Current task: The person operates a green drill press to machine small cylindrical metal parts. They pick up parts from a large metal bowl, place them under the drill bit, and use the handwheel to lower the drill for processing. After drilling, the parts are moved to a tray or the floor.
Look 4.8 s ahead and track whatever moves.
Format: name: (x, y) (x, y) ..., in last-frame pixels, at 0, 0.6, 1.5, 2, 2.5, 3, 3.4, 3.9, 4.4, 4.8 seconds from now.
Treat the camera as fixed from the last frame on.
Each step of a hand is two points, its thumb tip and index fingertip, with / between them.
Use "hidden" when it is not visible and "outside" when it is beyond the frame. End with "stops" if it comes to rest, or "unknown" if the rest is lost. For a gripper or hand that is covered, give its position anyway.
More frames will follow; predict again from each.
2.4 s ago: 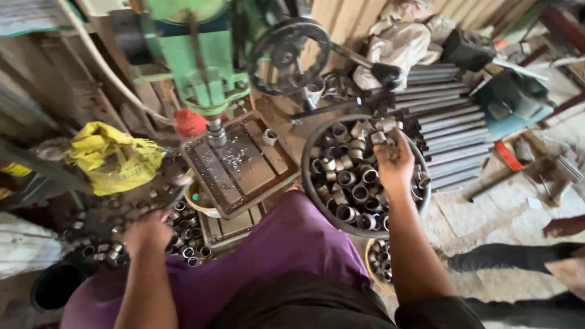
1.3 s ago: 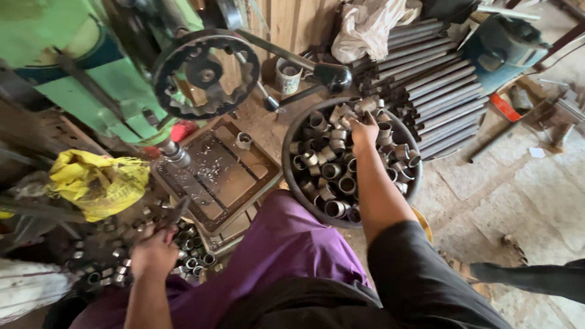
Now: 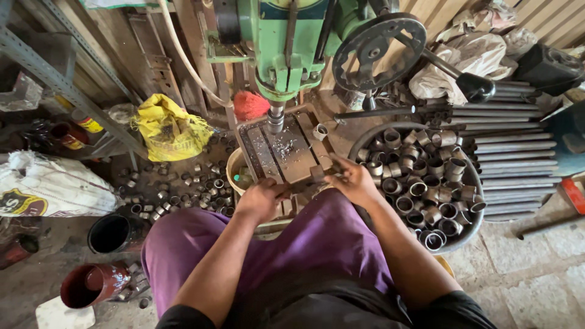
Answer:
metal pliers: (296, 187) (258, 167) stops
black drill press handwheel with feed levers: (378, 52) (374, 58) (380, 56) (376, 61) (380, 61) (380, 59) (380, 61) (383, 65) (383, 50) (383, 50)
short metal pipe sleeve: (318, 173) (272, 154) stops
left hand: (277, 196)/(287, 187) (253, 175)/(246, 170) (252, 169)/(246, 165) (251, 172)/(244, 167) (252, 172)/(246, 167) (254, 171)/(247, 166) (250, 171)/(246, 165) (254, 173)/(246, 170) (254, 173)/(246, 170) (251, 173)/(244, 165)
right hand: (328, 181)/(332, 158) (475, 63)/(455, 65) (393, 105)/(392, 94) (389, 108)/(391, 95) (389, 108)/(392, 94) (386, 104)/(390, 93) (385, 106)/(387, 95) (431, 0)/outside (417, 32)/outside (402, 96)/(403, 82)

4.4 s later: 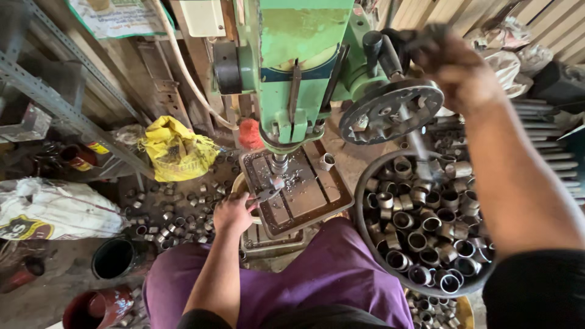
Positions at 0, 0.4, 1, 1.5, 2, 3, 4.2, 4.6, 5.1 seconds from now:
metal pliers: (264, 196) (262, 193) (262, 194) (261, 194) (264, 197) (186, 212) (298, 224) (304, 223) (299, 223)
black drill press handwheel with feed levers: (391, 111) (392, 109) (386, 109) (388, 111) (357, 125) (399, 150) stops
short metal pipe sleeve: (277, 183) (276, 180) (275, 181) (276, 182) (273, 181) (198, 195) hidden hidden hidden
short metal pipe sleeve: hidden hidden hidden hidden hidden (452, 182) (355, 210) (330, 217) (323, 217)
left hand: (256, 204)/(248, 200) (253, 204)/(246, 195) (255, 204)/(248, 198) (250, 208)/(249, 200) (261, 207)/(250, 203) (192, 234)/(163, 214) (284, 244)/(290, 234) (283, 242)/(288, 240) (272, 242)/(286, 237)
right hand: (425, 75)/(419, 39) (410, 138)/(410, 123) (403, 133)/(407, 139) (398, 136)/(399, 136) (465, 119)/(497, 86) (447, 182)/(456, 173) (359, 223)/(360, 202) (337, 229)/(335, 207) (330, 228)/(328, 207)

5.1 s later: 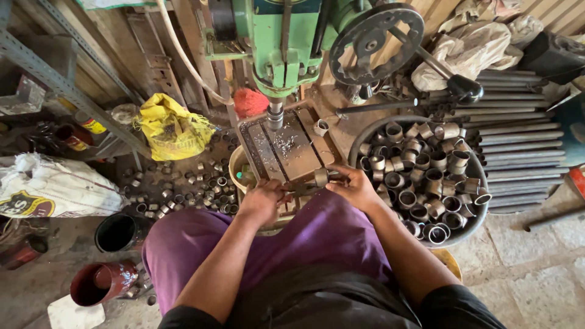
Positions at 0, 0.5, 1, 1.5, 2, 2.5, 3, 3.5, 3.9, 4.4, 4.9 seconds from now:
metal pliers: (298, 185) (285, 182) (259, 163) stops
black drill press handwheel with feed levers: (376, 45) (376, 45) (356, 41) (373, 47) (373, 47) (371, 49) (378, 54) (381, 54) (385, 59) stops
short metal pipe sleeve: (321, 177) (301, 169) (272, 151) stops
left hand: (273, 202)/(286, 198) (267, 191)/(265, 180) (250, 171)/(245, 167) (254, 169)/(247, 165) (254, 169)/(248, 165) (253, 169)/(247, 164) (253, 169)/(247, 167) stops
right hand: (328, 187)/(326, 168) (359, 158)/(359, 148) (461, 80)/(460, 69) (401, 105)/(400, 94) (400, 104)/(398, 94) (390, 100)/(392, 93) (388, 103)/(393, 94) (387, 102)/(391, 95) (396, 101)/(388, 101) (395, 95)/(387, 111) (393, 96)/(384, 109)

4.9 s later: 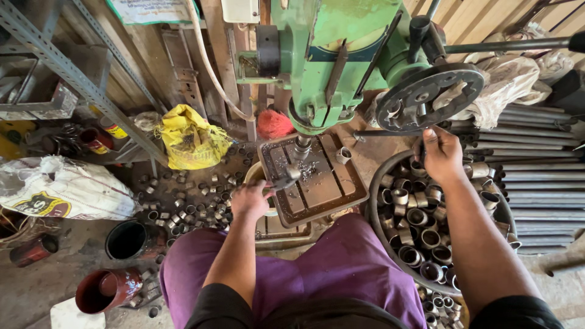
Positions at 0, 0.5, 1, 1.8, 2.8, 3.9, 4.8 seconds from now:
metal pliers: (280, 184) (282, 185) (281, 183) (281, 183) (275, 180) (242, 195) (323, 222)
black drill press handwheel with feed levers: (429, 98) (433, 104) (437, 97) (429, 99) (447, 94) stops
short metal pipe sleeve: hidden hidden hidden hidden hidden (438, 184) (346, 220)
left hand: (272, 191)/(264, 188) (273, 193)/(266, 187) (272, 193)/(266, 188) (271, 193)/(266, 187) (265, 194)/(259, 183) (239, 220)/(239, 200) (308, 234)/(316, 222)
right hand: (427, 130)/(415, 141) (468, 9)/(427, 7) (474, 90)/(446, 83) (437, 140)/(431, 137) (503, 140)/outside (429, 181)/(440, 174) (355, 237)/(329, 192)

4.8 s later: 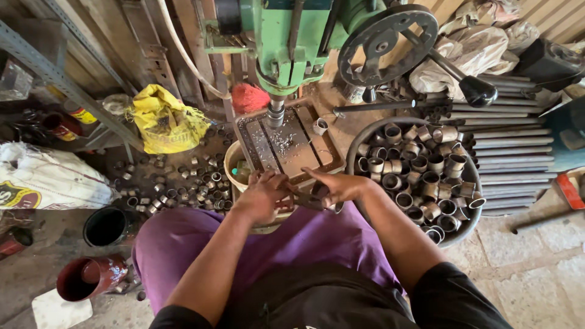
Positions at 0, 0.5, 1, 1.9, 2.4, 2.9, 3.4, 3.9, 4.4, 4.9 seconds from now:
metal pliers: (298, 194) (300, 190) (296, 182) (258, 158) stops
black drill press handwheel with feed levers: (388, 47) (388, 47) (388, 47) (386, 53) (390, 52) (396, 57) (394, 56) (387, 59) stops
short metal pipe sleeve: (320, 191) (324, 185) (317, 178) (273, 148) stops
left hand: (283, 205)/(291, 195) (278, 200)/(287, 196) (280, 194)/(283, 187) (252, 167)/(247, 161) (253, 166)/(248, 159) (254, 166)/(247, 160) (253, 166)/(247, 160) (250, 167)/(244, 160) stops
right hand: (328, 206)/(305, 166) (324, 191)/(318, 172) (320, 171)/(316, 162) (447, 96)/(438, 84) (435, 100)/(428, 91) (422, 111)/(429, 94) (403, 103)/(409, 91) (396, 108)/(405, 95) (392, 108)/(400, 95) (392, 109)/(399, 97)

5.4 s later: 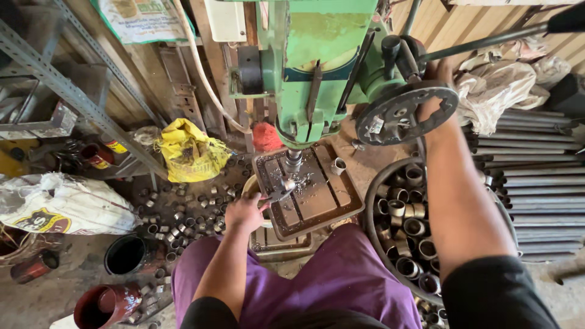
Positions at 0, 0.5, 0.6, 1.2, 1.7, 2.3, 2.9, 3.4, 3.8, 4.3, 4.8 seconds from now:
metal pliers: (275, 196) (274, 194) (274, 194) (276, 194) (276, 192) (275, 194) (272, 187) (273, 188) (271, 195) (233, 205) (201, 213)
short metal pipe sleeve: (289, 184) (288, 183) (287, 183) (288, 182) (289, 181) (288, 181) (284, 171) (284, 173) (282, 180) (242, 185) hidden
left hand: (267, 204)/(261, 199) (266, 204)/(261, 198) (267, 204)/(260, 199) (266, 203)/(261, 197) (267, 202)/(262, 197) (268, 202)/(262, 196) (263, 208)/(255, 190) (265, 205)/(255, 196) (261, 217)/(256, 203) (231, 227)/(234, 215) (213, 232)/(201, 219)
right hand: (455, 50)/(414, 45) (440, 68)/(435, 57) (464, 119)/(465, 111) (440, 143)/(437, 125) (425, 146)/(429, 125) (403, 143)/(404, 133) (494, 176)/outside (420, 210)/(427, 200) (391, 211)/(394, 196) (425, 197)/(426, 191) (414, 193)/(402, 190)

